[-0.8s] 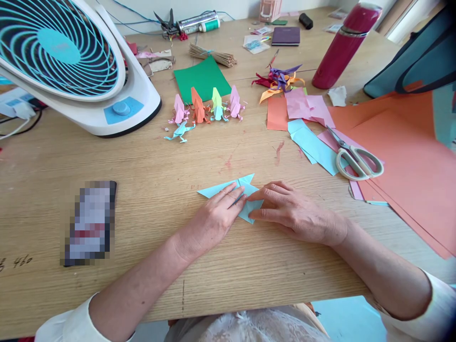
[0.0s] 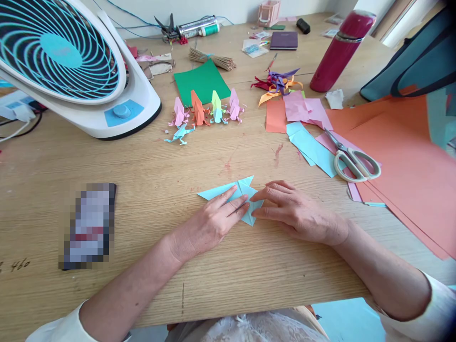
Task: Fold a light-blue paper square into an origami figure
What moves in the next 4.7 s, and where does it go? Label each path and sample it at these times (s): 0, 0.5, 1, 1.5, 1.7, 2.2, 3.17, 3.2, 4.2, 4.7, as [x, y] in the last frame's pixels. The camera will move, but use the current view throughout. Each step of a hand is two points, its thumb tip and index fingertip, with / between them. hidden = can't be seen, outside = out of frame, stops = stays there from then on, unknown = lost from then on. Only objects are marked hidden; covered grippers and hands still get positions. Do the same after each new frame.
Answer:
light-blue folded origami paper: [242, 197] [242, 195] [242, 196] [242, 196] [241, 196] [242, 197] [241, 197] [241, 198] [236, 202] [233, 204]
left hand: [233, 218]/[250, 207] [233, 219]/[249, 207] [234, 220]/[248, 208] [234, 218]/[249, 208] [235, 218]/[249, 208] [236, 217]/[248, 208] [235, 218]/[250, 209] [235, 219]/[250, 209] [233, 213]/[238, 218] [234, 190]/[217, 180]
right hand: [271, 211]/[254, 215] [269, 199]/[247, 195] [284, 198]/[261, 202] [259, 197]/[248, 187] [253, 199]/[246, 190] [256, 200]/[246, 191] [269, 218]/[258, 213] [268, 219]/[257, 215] [250, 210]/[240, 204] [250, 211]/[240, 204]

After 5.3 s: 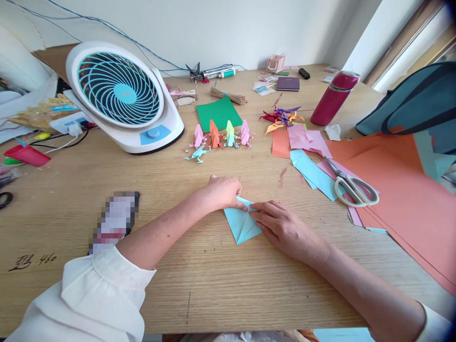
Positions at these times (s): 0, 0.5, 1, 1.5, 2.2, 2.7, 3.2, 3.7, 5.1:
light-blue folded origami paper: [242, 219] [241, 217] [241, 214] [242, 215] [246, 221] [251, 222] [254, 221] [256, 220] [256, 218]
left hand: [247, 210]/[233, 202] [236, 198]/[231, 200] [245, 210]/[233, 185] [243, 202]/[234, 181] [247, 210]/[251, 207] [246, 215]/[253, 212] [240, 223]/[252, 222] [239, 224]/[254, 224] [241, 251]/[257, 224]
right hand: [259, 223]/[247, 217] [260, 222]/[248, 218] [259, 222]/[250, 221] [260, 222]/[251, 222] [261, 223]/[250, 219] [263, 221]/[252, 215] [267, 219]/[253, 214] [267, 219]/[251, 214] [274, 229]/[255, 221]

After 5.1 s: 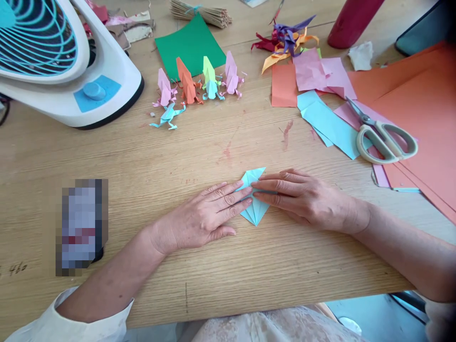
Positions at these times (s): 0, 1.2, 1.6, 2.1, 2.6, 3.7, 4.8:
left hand: [238, 236]/[255, 203] [240, 244]/[256, 205] [240, 245]/[258, 208] [241, 244]/[260, 207] [241, 244]/[260, 207] [238, 228]/[247, 192] [241, 216]/[247, 188]
right hand: [277, 207]/[253, 200] [277, 206]/[256, 200] [276, 206]/[254, 199] [283, 221]/[259, 218] [279, 224]/[258, 222] stops

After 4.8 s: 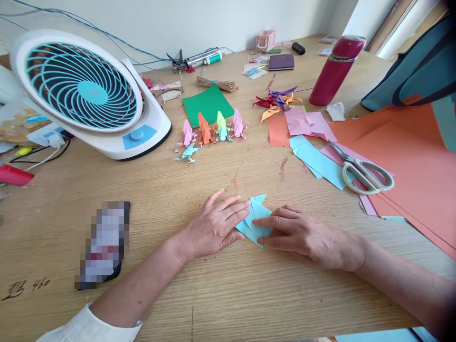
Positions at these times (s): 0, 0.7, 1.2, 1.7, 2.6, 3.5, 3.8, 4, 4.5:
left hand: [246, 237]/[251, 212] [252, 233]/[255, 206] [248, 226]/[252, 206] [252, 226]/[253, 204] [249, 223]/[253, 206] [236, 215]/[238, 214] [233, 214]/[239, 212] [233, 214]/[240, 212] [240, 218]/[255, 207]

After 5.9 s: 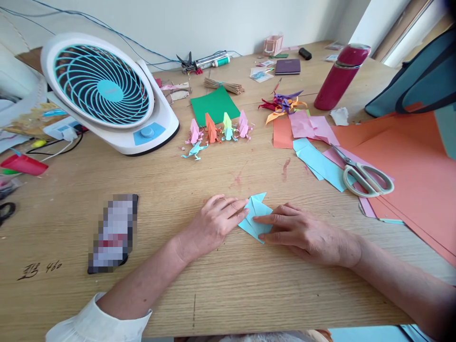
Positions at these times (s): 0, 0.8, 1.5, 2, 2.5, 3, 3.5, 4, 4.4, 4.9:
left hand: [237, 220]/[250, 213] [236, 216]/[247, 211] [237, 214]/[248, 207] [234, 217]/[247, 211] [234, 220]/[246, 214] [230, 221]/[244, 216] [222, 224]/[240, 221] [216, 231]/[236, 228] [225, 225]/[244, 218] [222, 229]/[242, 220]
right hand: [278, 241]/[263, 243] [255, 222]/[245, 207] [253, 223]/[246, 204] [253, 223]/[245, 205] [253, 224]/[244, 206] [254, 223]/[244, 207] [253, 223]/[245, 207] [253, 224]/[243, 207] [253, 223]/[241, 206] [250, 224]/[245, 207]

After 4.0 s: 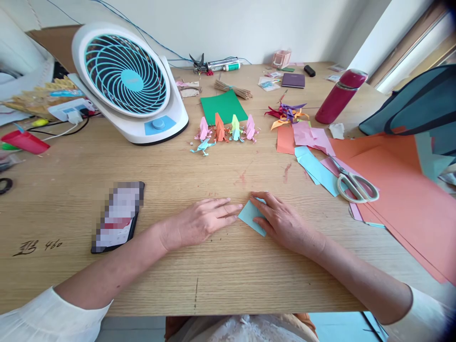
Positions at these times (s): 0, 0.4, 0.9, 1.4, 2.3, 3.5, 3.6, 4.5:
light-blue folded origami paper: [252, 216] [253, 216] [253, 215] [251, 218] [256, 224] [264, 211] [265, 209] [265, 201]
left hand: [220, 221]/[239, 221] [228, 217]/[247, 212] [226, 220]/[244, 214] [235, 210]/[242, 207] [260, 208]/[253, 217] [268, 218]/[259, 218] [268, 221]/[260, 219] [270, 222]/[262, 221]
right hand: [255, 218]/[246, 202] [255, 217]/[245, 201] [251, 217]/[248, 203] [252, 221]/[247, 202] [265, 212]/[271, 216] [268, 208]/[267, 213] unknown

